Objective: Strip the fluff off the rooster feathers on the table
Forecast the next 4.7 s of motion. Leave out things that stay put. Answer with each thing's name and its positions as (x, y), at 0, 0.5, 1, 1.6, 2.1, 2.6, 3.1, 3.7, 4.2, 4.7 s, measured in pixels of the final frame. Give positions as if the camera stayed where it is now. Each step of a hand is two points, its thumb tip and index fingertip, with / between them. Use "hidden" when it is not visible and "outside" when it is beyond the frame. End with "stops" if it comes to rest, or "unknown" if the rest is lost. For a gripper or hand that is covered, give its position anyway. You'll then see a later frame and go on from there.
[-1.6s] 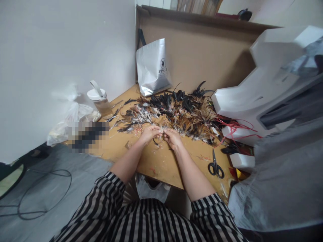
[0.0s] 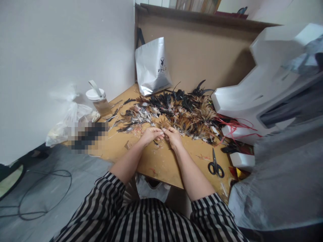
small bunch of brown and white rooster feathers: (162, 128) (158, 126) (153, 122) (152, 122) (154, 123) (158, 126) (161, 127) stops
left hand: (164, 133)/(164, 134) (161, 128)/(160, 128) (155, 124)/(156, 124) (153, 123)/(153, 124) (156, 125)/(157, 126) (160, 129)/(160, 129) (162, 130)/(163, 131) stops
right hand: (164, 129)/(166, 131) (162, 129)/(159, 130) (164, 130)/(163, 129) (162, 137)/(162, 139) (164, 131)/(164, 132) (164, 129)/(165, 130) (163, 130)/(164, 131) (163, 129)/(165, 132) (163, 129)/(167, 133) (166, 127)/(165, 129)

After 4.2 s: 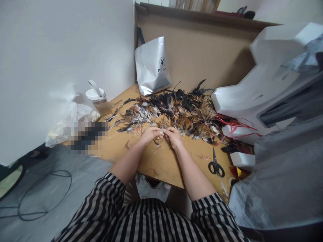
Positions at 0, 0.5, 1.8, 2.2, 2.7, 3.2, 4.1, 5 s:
small bunch of brown and white rooster feathers: (162, 127) (161, 127) (158, 127) (155, 123) (153, 121) (155, 123) (161, 127) (153, 122)
left hand: (164, 133)/(163, 133) (163, 132)/(162, 133) (161, 129)/(161, 130) (157, 125)/(158, 126) (156, 124)/(156, 125) (158, 126)/(158, 127) (162, 131)/(162, 132) (157, 125)/(157, 126)
right hand: (164, 129)/(167, 133) (167, 127)/(166, 129) (161, 131)/(161, 133) (161, 132)/(160, 132) (163, 138)/(162, 140) (165, 129)/(167, 130) (165, 128)/(168, 127) (160, 133)/(161, 134)

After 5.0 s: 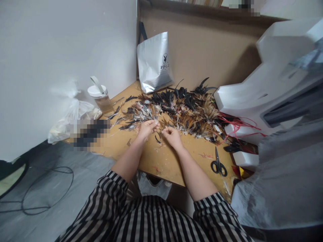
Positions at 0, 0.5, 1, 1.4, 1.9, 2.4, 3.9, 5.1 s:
small bunch of brown and white rooster feathers: (156, 120) (155, 120) (165, 125) (164, 125) (163, 125) (164, 126) (164, 126) (155, 119)
left hand: (159, 123)/(159, 125) (158, 122)/(158, 123) (165, 130)/(165, 130) (164, 130)/(164, 130) (163, 129)/(163, 129) (163, 131)/(164, 130) (166, 131)/(166, 131) (157, 121)/(157, 123)

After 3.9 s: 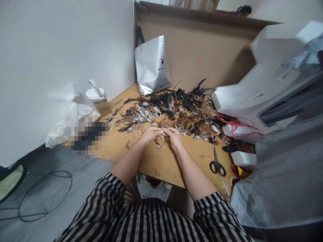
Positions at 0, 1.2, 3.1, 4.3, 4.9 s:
small bunch of brown and white rooster feathers: (163, 128) (153, 120) (159, 126) (161, 126) (154, 122)
left hand: (164, 132)/(164, 133) (155, 123)/(155, 124) (160, 128)/(161, 128) (163, 130)/(163, 131) (157, 125)/(157, 126)
right hand: (164, 129)/(165, 132) (160, 133)/(162, 134) (163, 126)/(162, 128) (163, 127)/(163, 129) (168, 129)/(167, 131)

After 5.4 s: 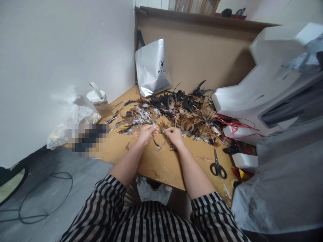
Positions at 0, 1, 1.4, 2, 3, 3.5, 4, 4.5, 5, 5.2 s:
small bunch of brown and white rooster feathers: (154, 124) (160, 128) (160, 128) (155, 125) (154, 124) (153, 124) (153, 125) (158, 126) (161, 128) (160, 129)
left hand: (158, 127)/(157, 128) (161, 131)/(162, 130) (163, 132)/(163, 132) (158, 127)/(158, 129) (156, 126)/(156, 126) (155, 126)/(155, 126) (155, 126)/(155, 125) (160, 128)/(160, 128) (160, 131)/(161, 130) (161, 132)/(161, 132)
right hand: (165, 131)/(165, 133) (163, 129)/(165, 132) (163, 128)/(164, 132) (164, 129)/(163, 130) (159, 134)/(161, 135) (162, 133)/(163, 135) (162, 134)/(162, 136) (161, 129)/(159, 131) (161, 131)/(163, 132) (161, 133)/(163, 132)

